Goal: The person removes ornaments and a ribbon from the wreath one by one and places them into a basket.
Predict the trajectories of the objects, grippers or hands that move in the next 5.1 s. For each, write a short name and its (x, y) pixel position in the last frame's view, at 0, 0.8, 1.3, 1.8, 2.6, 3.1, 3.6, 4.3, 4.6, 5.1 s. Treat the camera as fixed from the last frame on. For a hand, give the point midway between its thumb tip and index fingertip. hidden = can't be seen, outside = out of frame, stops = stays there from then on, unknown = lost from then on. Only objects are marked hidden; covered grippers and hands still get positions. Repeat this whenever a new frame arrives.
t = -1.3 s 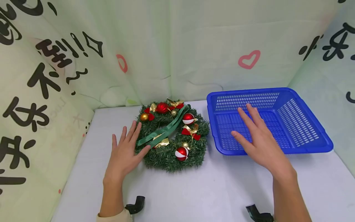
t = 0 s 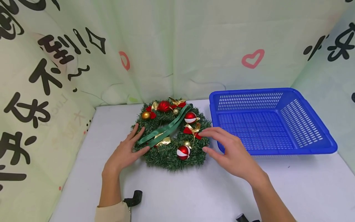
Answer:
red and white ball ornament: (183, 153) (183, 153) (183, 153) (183, 153) (183, 153) (183, 153) (183, 152) (186, 150) (186, 149) (187, 147)
right hand: (205, 142) (191, 147) (188, 149) (187, 150) (187, 152) (187, 153) (187, 152) (190, 149) (190, 148) (193, 147)

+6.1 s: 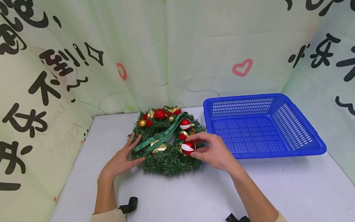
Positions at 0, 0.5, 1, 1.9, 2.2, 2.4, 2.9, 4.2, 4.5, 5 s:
red and white ball ornament: (188, 148) (198, 141) (206, 136) (224, 131) (225, 133) (226, 135) (227, 139) (224, 149) stops
right hand: (193, 148) (203, 141) (211, 136) (229, 131) (230, 132) (230, 135) (229, 138) (228, 144) stops

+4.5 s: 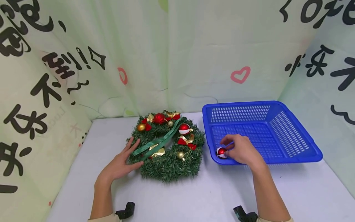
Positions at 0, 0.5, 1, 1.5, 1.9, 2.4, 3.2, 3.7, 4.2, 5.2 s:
right hand: (226, 148) (225, 147) (225, 143) (224, 138) (220, 129) (207, 135) (190, 148) (188, 152) (187, 155) (185, 156)

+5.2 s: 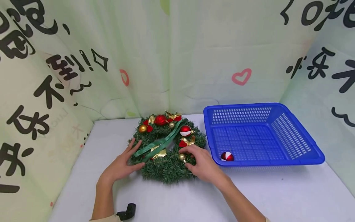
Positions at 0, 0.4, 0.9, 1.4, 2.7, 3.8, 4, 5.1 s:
small gold ball ornament: (182, 157) (182, 157) (182, 157) (182, 157) (183, 158) (183, 157) (184, 156) (187, 151)
right hand: (187, 158) (187, 157) (187, 157) (187, 158) (187, 159) (187, 158) (187, 157) (192, 152)

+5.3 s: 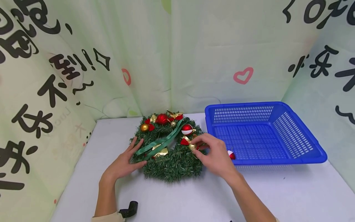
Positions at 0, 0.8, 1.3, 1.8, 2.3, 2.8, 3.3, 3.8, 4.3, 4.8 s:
small gold ball ornament: (192, 147) (203, 138) (210, 135) (217, 134) (219, 137) (219, 140) (220, 142) (220, 145) stops
right hand: (197, 147) (208, 140) (215, 136) (221, 135) (223, 137) (223, 139) (222, 142) (222, 144) stops

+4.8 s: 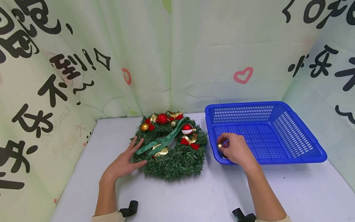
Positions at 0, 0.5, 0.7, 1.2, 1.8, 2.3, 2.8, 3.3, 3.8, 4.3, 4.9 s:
right hand: (222, 145) (223, 146) (223, 146) (223, 147) (223, 146) (222, 146) (222, 144) (222, 142) (221, 138) (221, 136) (218, 132)

